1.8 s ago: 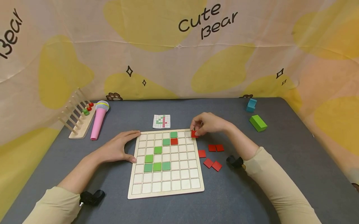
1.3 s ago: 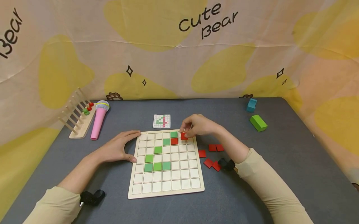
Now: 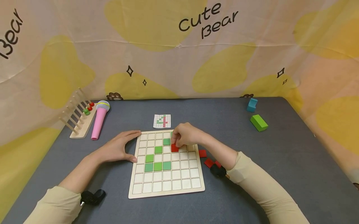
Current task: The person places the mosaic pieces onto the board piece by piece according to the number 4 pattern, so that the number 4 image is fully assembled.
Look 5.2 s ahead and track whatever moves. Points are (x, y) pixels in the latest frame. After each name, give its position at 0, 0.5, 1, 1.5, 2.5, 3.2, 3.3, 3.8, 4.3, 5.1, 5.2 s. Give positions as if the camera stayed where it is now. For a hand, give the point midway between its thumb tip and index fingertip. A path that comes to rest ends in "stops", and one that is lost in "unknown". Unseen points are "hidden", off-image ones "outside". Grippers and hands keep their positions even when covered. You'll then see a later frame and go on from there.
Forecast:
red square mosaic tile: (203, 154) (203, 154) (203, 154) (203, 154) (202, 153) (202, 151) (203, 150) (202, 149) (196, 148) (176, 153) (175, 154)
right hand: (173, 145) (173, 146) (183, 140) (197, 141) (200, 153) (201, 152) (201, 151) (199, 148) (193, 148) (175, 151) (174, 151)

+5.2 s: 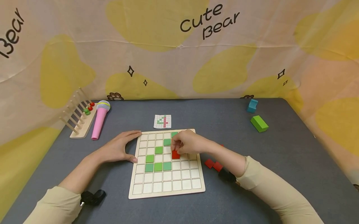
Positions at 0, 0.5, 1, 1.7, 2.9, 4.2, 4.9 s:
red square mosaic tile: (213, 149) (213, 149) (213, 149) (213, 149) (212, 148) (186, 149) (176, 161)
right hand: (175, 152) (176, 153) (178, 151) (201, 143) (210, 150) (184, 148) (176, 157)

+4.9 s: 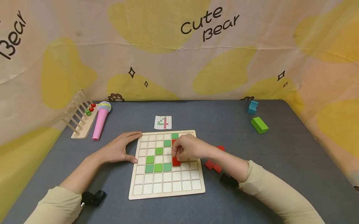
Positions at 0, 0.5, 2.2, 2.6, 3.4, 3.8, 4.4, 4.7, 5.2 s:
red square mosaic tile: (209, 164) (209, 164) (209, 164) (209, 164) (209, 164) (200, 157) (182, 163) (177, 168) (177, 174)
right hand: (176, 158) (175, 163) (206, 162) (206, 165) (206, 164) (197, 157) (179, 161) (176, 165) (175, 171)

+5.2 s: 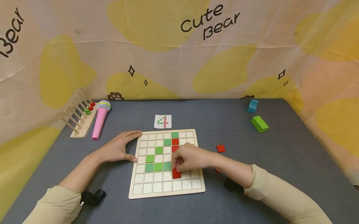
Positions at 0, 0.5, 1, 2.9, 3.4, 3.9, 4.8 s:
red square mosaic tile: (221, 148) (221, 148) (221, 148) (221, 148) (221, 148) (218, 146) (192, 159)
right hand: (175, 170) (175, 172) (178, 166) (218, 150) (218, 150) (214, 146) (190, 157)

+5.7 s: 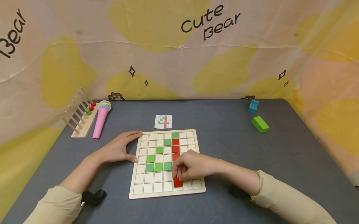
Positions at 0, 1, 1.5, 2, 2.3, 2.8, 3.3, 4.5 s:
red square mosaic tile: (219, 168) (219, 168) (219, 168) (219, 168) (219, 168) (219, 168) (219, 168) (212, 164)
right hand: (177, 178) (177, 183) (181, 172) (198, 158) (204, 156) (214, 162) (217, 168) (209, 163)

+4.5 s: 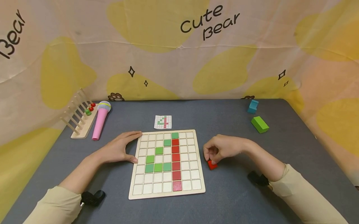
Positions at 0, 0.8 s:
red square mosaic tile: (212, 164) (189, 161)
right hand: (208, 163) (186, 159)

